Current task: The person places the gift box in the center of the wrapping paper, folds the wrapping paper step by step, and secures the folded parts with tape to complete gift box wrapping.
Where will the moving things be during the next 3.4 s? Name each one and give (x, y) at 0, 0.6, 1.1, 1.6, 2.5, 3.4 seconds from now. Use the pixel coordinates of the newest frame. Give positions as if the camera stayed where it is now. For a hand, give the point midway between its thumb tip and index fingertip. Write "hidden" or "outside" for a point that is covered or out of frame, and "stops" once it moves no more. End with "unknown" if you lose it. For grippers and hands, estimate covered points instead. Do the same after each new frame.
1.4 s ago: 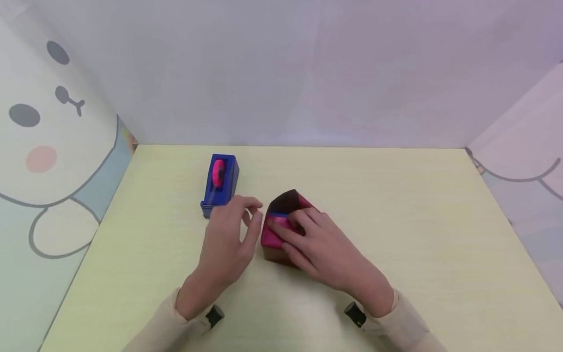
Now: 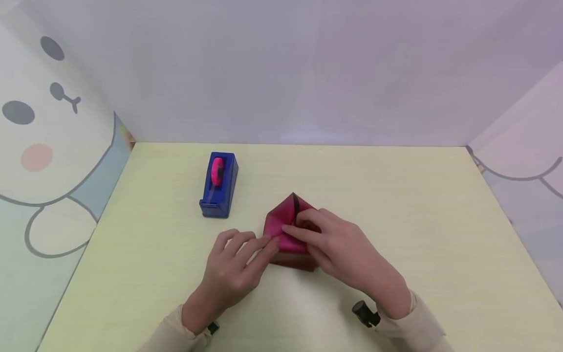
left hand: (277, 246) (287, 246) (293, 249) (297, 251) (292, 255) (283, 253)
right hand: (294, 240) (301, 233) (308, 213) (307, 215) (290, 227) (302, 252)

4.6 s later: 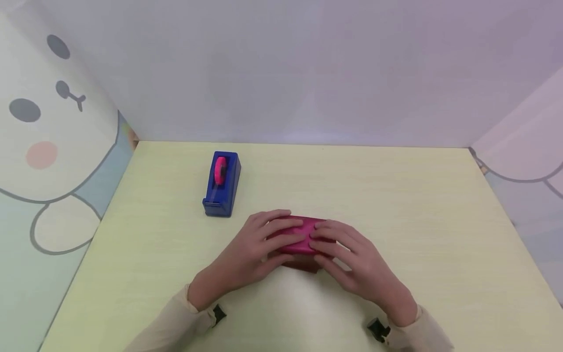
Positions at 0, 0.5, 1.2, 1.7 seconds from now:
gift box in magenta wrapping paper: (300, 241) (299, 251) (296, 262) (294, 274)
left hand: (299, 253) (296, 269) (293, 283) (291, 294)
right hand: (315, 256) (311, 202) (271, 210) (240, 203)

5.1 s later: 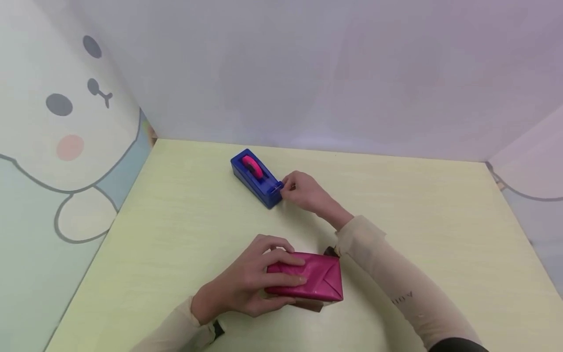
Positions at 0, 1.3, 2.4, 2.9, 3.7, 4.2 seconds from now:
gift box in magenta wrapping paper: (304, 279) (305, 275) (304, 277) (305, 266) (333, 212) (346, 214)
piece of clear tape: (282, 187) (313, 268) (314, 275) (323, 252) hidden hidden
left hand: (300, 298) (295, 288) (299, 299) (301, 268) (309, 225) (322, 208)
right hand: (288, 197) (311, 274) (317, 282) (326, 249) (360, 220) (351, 248)

